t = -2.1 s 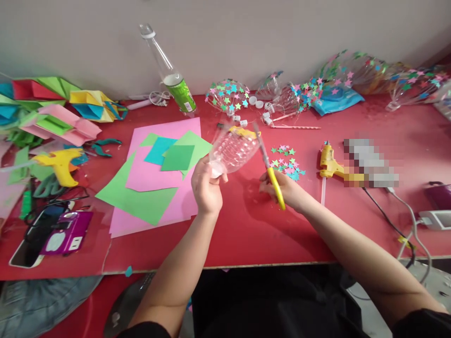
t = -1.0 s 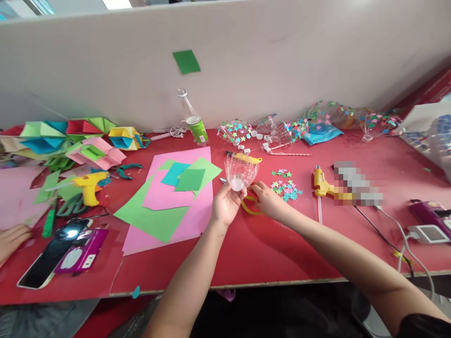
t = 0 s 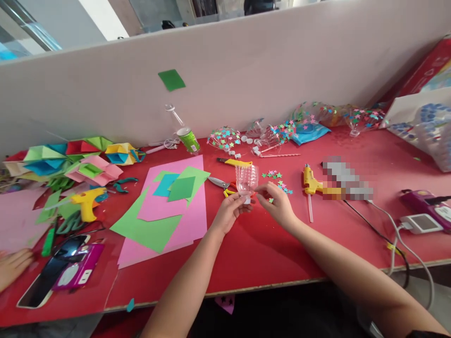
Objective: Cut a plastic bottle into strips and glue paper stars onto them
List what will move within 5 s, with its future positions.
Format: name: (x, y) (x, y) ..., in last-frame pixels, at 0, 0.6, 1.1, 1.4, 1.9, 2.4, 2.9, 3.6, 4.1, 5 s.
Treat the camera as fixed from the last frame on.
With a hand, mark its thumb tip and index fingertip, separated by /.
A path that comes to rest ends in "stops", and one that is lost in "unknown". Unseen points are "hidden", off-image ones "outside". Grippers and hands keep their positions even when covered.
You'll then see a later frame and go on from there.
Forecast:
left hand: (246, 196)/(250, 193) (250, 198)/(253, 199) (249, 198)/(254, 200) (250, 196)/(254, 203) (249, 195)/(253, 202) (249, 196)/(250, 198) (246, 194)/(250, 198) (253, 196)/(250, 198) (255, 199)/(252, 197) (253, 196)/(252, 202)
right hand: (260, 195)/(254, 194) (255, 195)/(255, 190) (256, 197)/(257, 197) (255, 196)/(256, 200) (256, 197)/(253, 200) (256, 197)/(251, 198) (257, 196)/(250, 195) (259, 196)/(254, 192) (254, 197)/(258, 195) (255, 197)/(257, 204)

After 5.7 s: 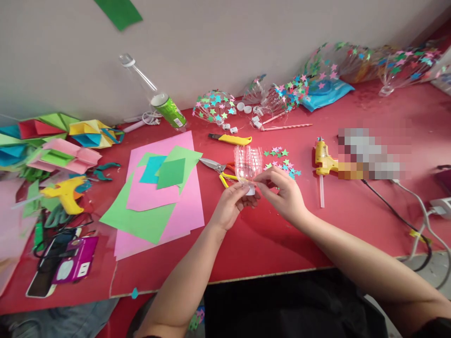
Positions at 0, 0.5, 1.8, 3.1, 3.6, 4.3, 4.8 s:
right hand: (261, 183)/(255, 185) (257, 183)/(257, 181) (256, 186)/(253, 191) (258, 185)/(257, 190) (256, 186)/(259, 194) (264, 182)/(255, 183) (261, 184)/(256, 184)

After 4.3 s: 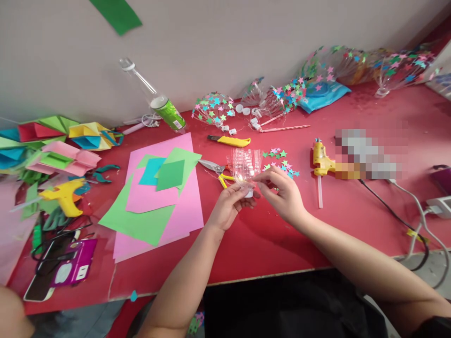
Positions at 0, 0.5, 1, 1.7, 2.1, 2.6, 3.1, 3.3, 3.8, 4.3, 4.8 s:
right hand: (262, 182)/(254, 184) (259, 185)/(254, 185) (254, 189)/(255, 197) (260, 183)/(254, 184) (259, 184)/(253, 185) (256, 187)/(255, 190) (253, 190)/(252, 195) (254, 189)/(254, 196) (260, 183)/(254, 186) (260, 184)/(254, 183) (256, 185)/(255, 183)

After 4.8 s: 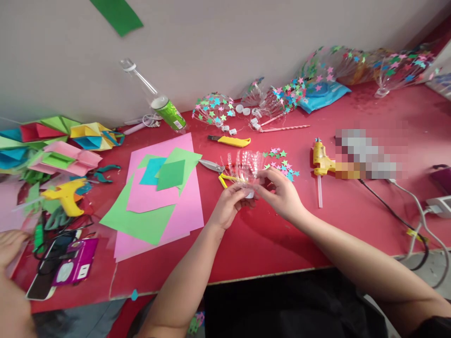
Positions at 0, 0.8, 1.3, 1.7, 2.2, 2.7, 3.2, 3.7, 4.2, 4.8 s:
right hand: (256, 185)/(255, 183) (255, 189)/(258, 194) (260, 186)/(256, 190) (258, 185)/(275, 147) (256, 188)/(252, 188) (257, 184)/(255, 183) (258, 181)/(255, 182) (255, 187)/(253, 191) (257, 184)/(256, 192) (261, 182)/(254, 183)

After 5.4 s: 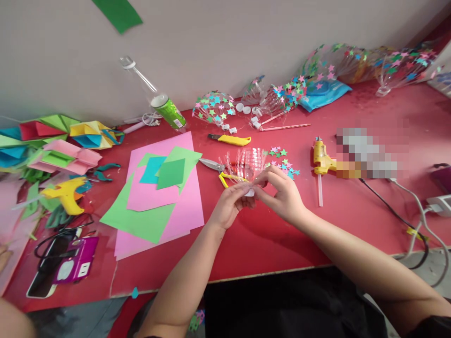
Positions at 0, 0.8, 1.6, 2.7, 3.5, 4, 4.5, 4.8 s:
right hand: (257, 185)/(257, 191) (255, 188)/(252, 195) (262, 179)/(256, 181) (261, 180)/(260, 186) (263, 179)/(257, 181) (263, 178)/(263, 181) (261, 177)/(262, 180) (262, 182)/(261, 187)

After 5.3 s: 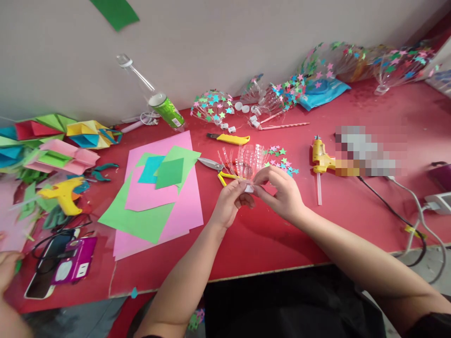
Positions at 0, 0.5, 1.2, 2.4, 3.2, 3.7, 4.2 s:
right hand: (258, 183)/(259, 191) (254, 189)/(253, 196) (255, 186)/(256, 191) (260, 181)/(252, 180) (255, 187)/(252, 193) (256, 185)/(256, 192) (260, 185)/(254, 188)

